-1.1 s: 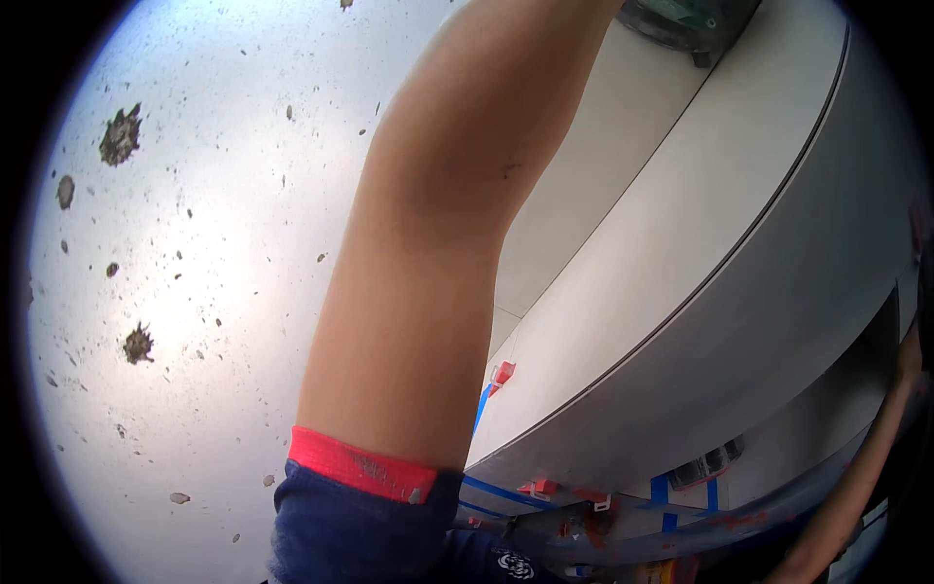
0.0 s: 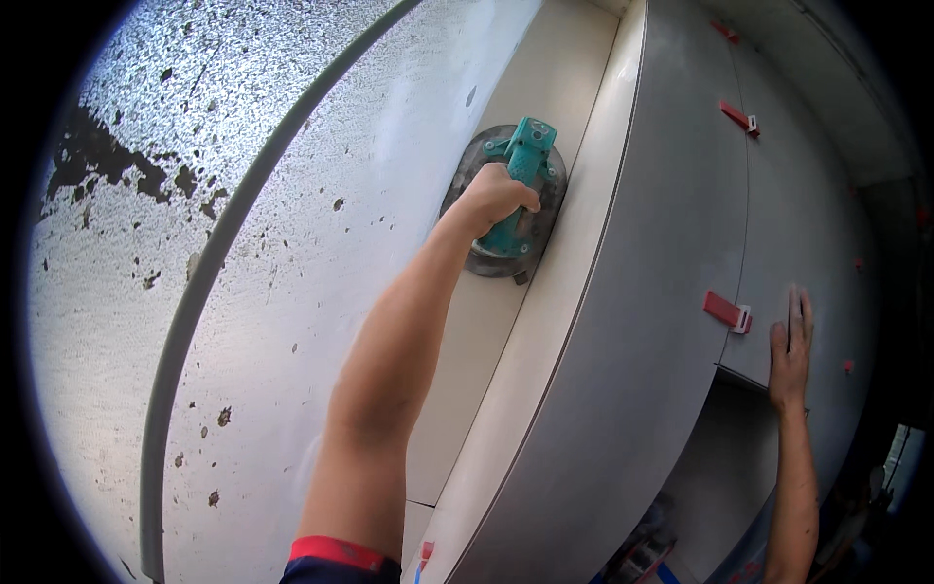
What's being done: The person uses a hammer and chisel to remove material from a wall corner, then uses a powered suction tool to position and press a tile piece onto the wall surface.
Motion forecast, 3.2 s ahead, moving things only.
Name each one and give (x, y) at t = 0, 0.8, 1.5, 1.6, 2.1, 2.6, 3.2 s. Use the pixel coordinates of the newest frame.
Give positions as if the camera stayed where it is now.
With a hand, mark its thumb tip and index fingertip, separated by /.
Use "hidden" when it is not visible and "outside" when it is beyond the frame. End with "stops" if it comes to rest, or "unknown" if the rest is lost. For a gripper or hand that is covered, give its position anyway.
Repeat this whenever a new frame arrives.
left hand: (535, 204)/(524, 202) (541, 208)/(531, 203) (527, 205)/(511, 191) (524, 208)/(504, 187) (520, 206)/(507, 189) (516, 208)/(504, 190) (510, 207)/(500, 192)

